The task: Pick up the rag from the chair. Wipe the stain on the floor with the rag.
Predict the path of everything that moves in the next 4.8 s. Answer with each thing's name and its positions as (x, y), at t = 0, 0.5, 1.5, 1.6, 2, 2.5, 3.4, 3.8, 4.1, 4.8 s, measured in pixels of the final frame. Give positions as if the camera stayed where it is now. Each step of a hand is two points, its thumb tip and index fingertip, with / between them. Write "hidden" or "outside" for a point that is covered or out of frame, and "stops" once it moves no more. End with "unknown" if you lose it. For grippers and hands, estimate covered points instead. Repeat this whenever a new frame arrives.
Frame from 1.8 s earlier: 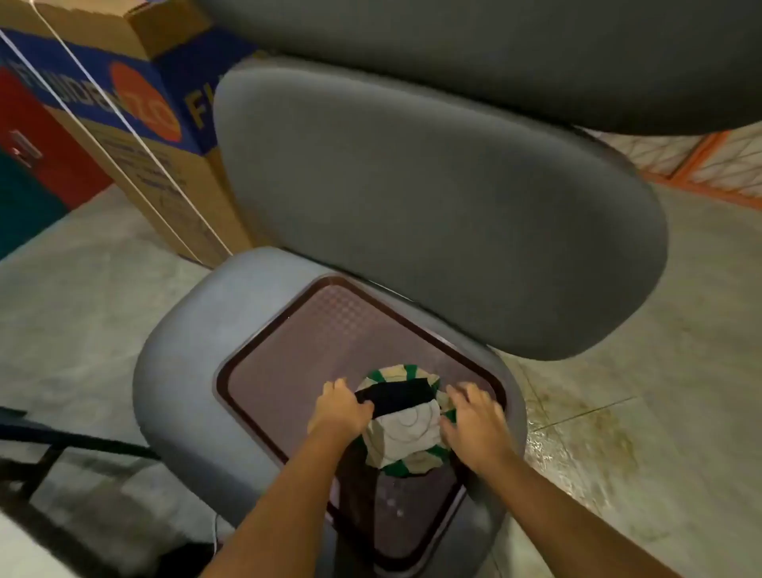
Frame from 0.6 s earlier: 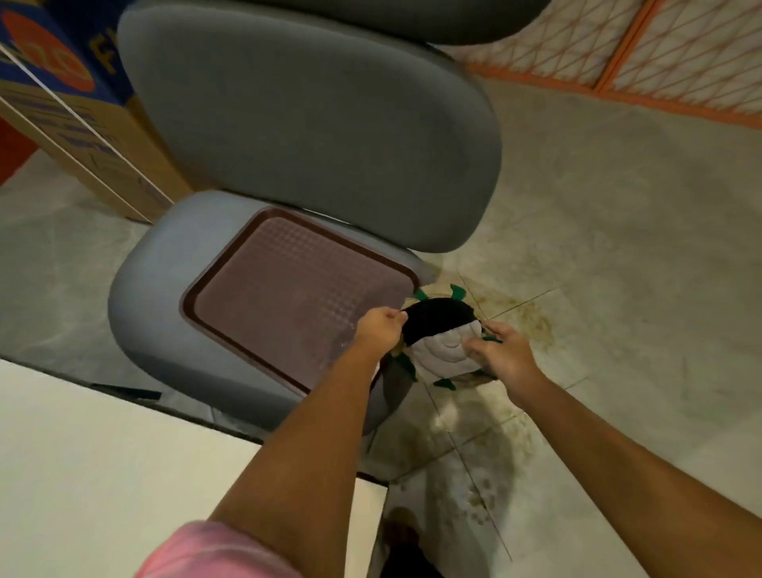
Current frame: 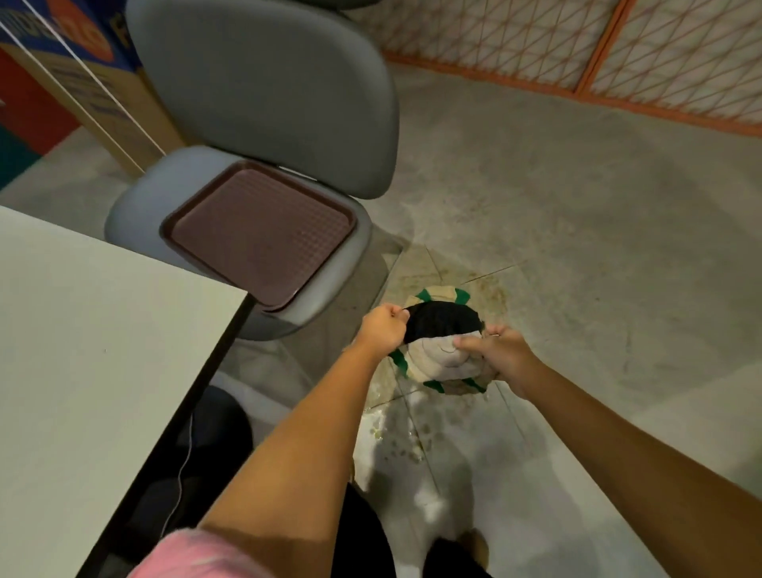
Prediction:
round green, black and beige rag: (442, 341) (435, 415) (397, 420) (393, 418) (364, 438) (348, 455) (356, 451) (351, 461) (366, 446) (384, 471)
left hand: (403, 308)/(405, 324) (400, 391)/(403, 404) (391, 412)/(384, 412) (385, 407)/(382, 409) (362, 409)/(366, 415) (343, 437)/(348, 439) (338, 481)/(312, 449) (338, 479)/(312, 447) (337, 477)/(313, 446) (357, 472)/(333, 436)
right hand: (450, 337)/(473, 328) (455, 409)/(459, 391) (409, 408)/(410, 398) (404, 403)/(403, 394) (368, 428)/(367, 422) (342, 471)/(347, 438) (350, 454)/(339, 449) (342, 472)/(335, 457) (364, 455)/(353, 443) (373, 472)/(373, 459)

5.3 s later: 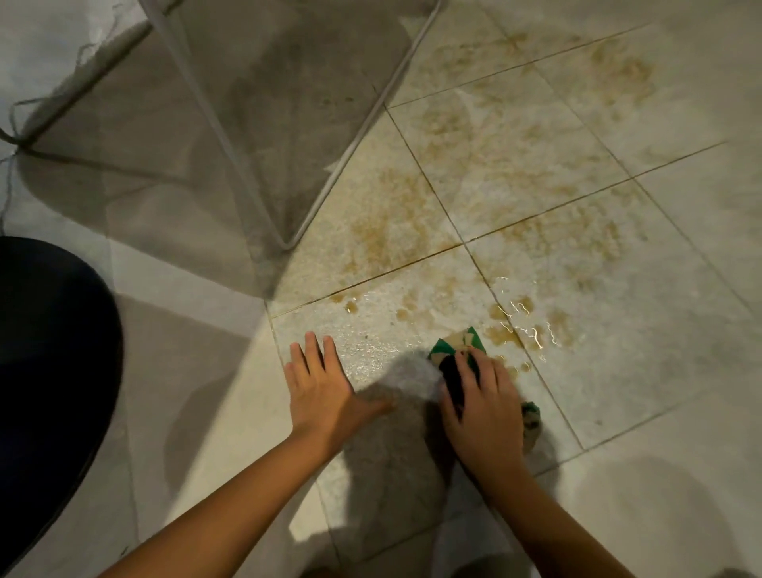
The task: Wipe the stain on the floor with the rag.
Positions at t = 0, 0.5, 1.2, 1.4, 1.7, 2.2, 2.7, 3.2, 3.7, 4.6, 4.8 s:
round green, black and beige rag: (482, 391) (516, 391) (557, 416) (534, 402) (581, 428) (560, 420) (533, 380) (507, 361) (508, 353) (467, 328) (460, 345)
left hand: (398, 394)/(322, 328) (395, 388)/(325, 324) (410, 385)/(337, 321) (416, 386)/(349, 318) (426, 377)/(356, 314) (428, 370)/(353, 311) (384, 364)/(315, 311) (380, 364)/(309, 310) (380, 363)/(309, 310) (362, 358)/(302, 311) (340, 359)/(280, 312)
right hand: (443, 381)/(462, 359) (485, 374)/(486, 355) (530, 385)/(535, 372) (508, 370)/(514, 358) (555, 398)/(559, 383) (529, 399)/(543, 379) (506, 355)/(512, 343) (479, 337)/(485, 328) (479, 327)/(484, 319) (436, 322)/(438, 305) (424, 326)/(428, 324)

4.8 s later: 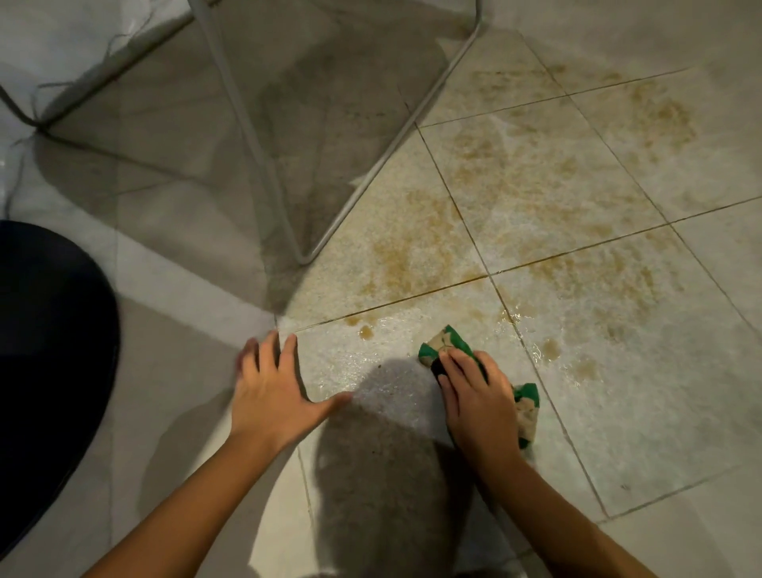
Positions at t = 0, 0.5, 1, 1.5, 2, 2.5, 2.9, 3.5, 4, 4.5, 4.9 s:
round green, black and beige rag: (480, 386) (462, 354) (413, 334) (383, 336) (374, 340) (424, 328) (394, 298) (404, 301) (412, 318) (416, 292) (413, 314)
left hand: (352, 391)/(289, 329) (352, 390)/(289, 327) (344, 384)/(290, 329) (329, 370)/(275, 303) (329, 369)/(275, 301) (341, 357)/(289, 290) (359, 343)/(305, 272) stops
right hand: (445, 363)/(445, 357) (430, 345)/(431, 330) (386, 331)/(387, 315) (352, 345)/(337, 321) (343, 357)/(328, 327) (397, 326)/(392, 299) (366, 294)/(358, 282) (380, 301)/(372, 283) (386, 323)/(369, 293) (389, 307)/(376, 269) (384, 318)/(405, 286)

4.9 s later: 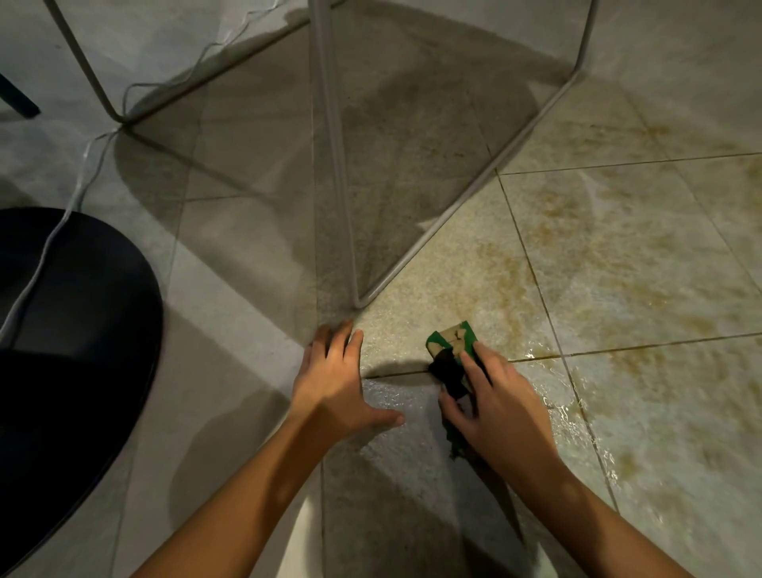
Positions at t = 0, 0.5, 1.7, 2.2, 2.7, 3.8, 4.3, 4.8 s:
round green, black and beige rag: (473, 389) (471, 413) (505, 443) (532, 452) (573, 468) (616, 484) (614, 493) (717, 554)
left hand: (406, 409)/(358, 315) (406, 409)/(358, 317) (452, 448)/(405, 350) (456, 454)/(406, 350) (484, 463)/(432, 350) (506, 486)/(457, 364) (540, 486)/(468, 368) (554, 498)/(465, 409)
right hand: (440, 389)/(465, 352) (449, 388)/(445, 349) (471, 419)/(462, 389) (498, 420)/(493, 392) (542, 430)/(537, 401) (589, 443)/(585, 415) (592, 451)/(587, 426) (700, 504)/(696, 476)

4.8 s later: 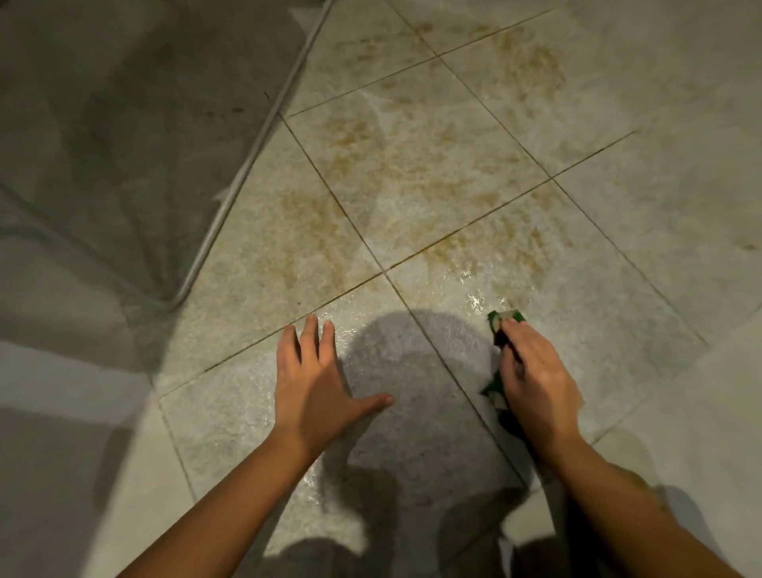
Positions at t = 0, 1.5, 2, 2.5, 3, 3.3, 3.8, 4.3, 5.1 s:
round green, black and beige rag: (525, 377) (443, 333) (431, 322) (422, 322) (405, 321) (340, 348) (361, 330) (364, 309) (325, 304)
left hand: (397, 396)/(321, 356) (371, 372)/(309, 322) (318, 357)/(240, 300) (317, 357)/(239, 301) (288, 369)/(219, 304) (287, 377)/(212, 306) stops
right hand: (505, 345)/(504, 325) (418, 316)/(416, 290) (408, 306)/(406, 281) (399, 306)/(393, 283) (380, 305)/(367, 280) (307, 337)/(289, 317) (326, 319)/(317, 301) (336, 298)/(324, 280) (302, 305)/(278, 285)

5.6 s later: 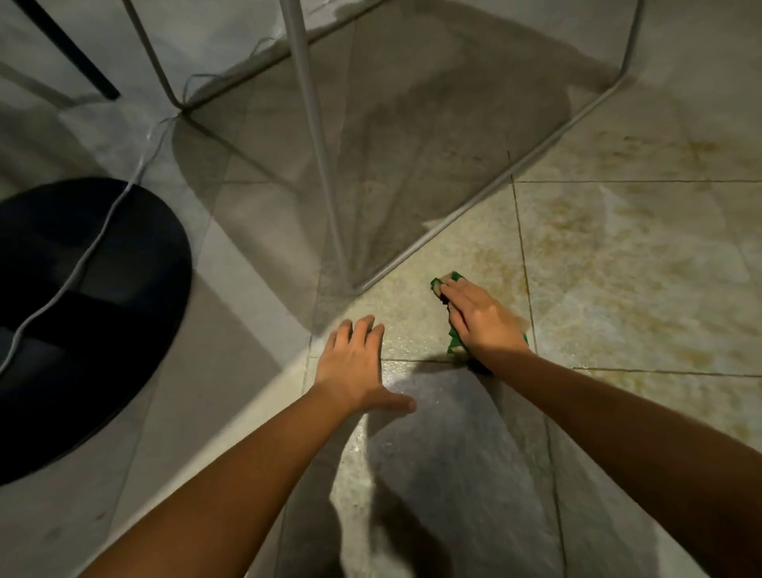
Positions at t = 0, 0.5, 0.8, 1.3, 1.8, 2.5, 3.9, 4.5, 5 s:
round green, black and beige rag: (477, 323) (452, 322) (489, 330) (524, 344) (532, 363) (585, 419) (626, 502) (663, 523) (715, 521)
left hand: (418, 399)/(381, 314) (435, 407)/(380, 316) (434, 407)/(380, 314) (439, 410)/(382, 316) (437, 404)/(390, 319) (499, 443)/(442, 344) (560, 499)/(496, 377) (591, 502)/(541, 382) (596, 502)/(541, 382)
right hand: (454, 308)/(445, 287) (431, 316)/(417, 294) (464, 317)/(454, 294) (501, 320)/(491, 303) (510, 338)/(496, 321) (551, 389)/(541, 366) (585, 472)/(575, 444) (625, 491)/(611, 463) (681, 473)/(671, 445)

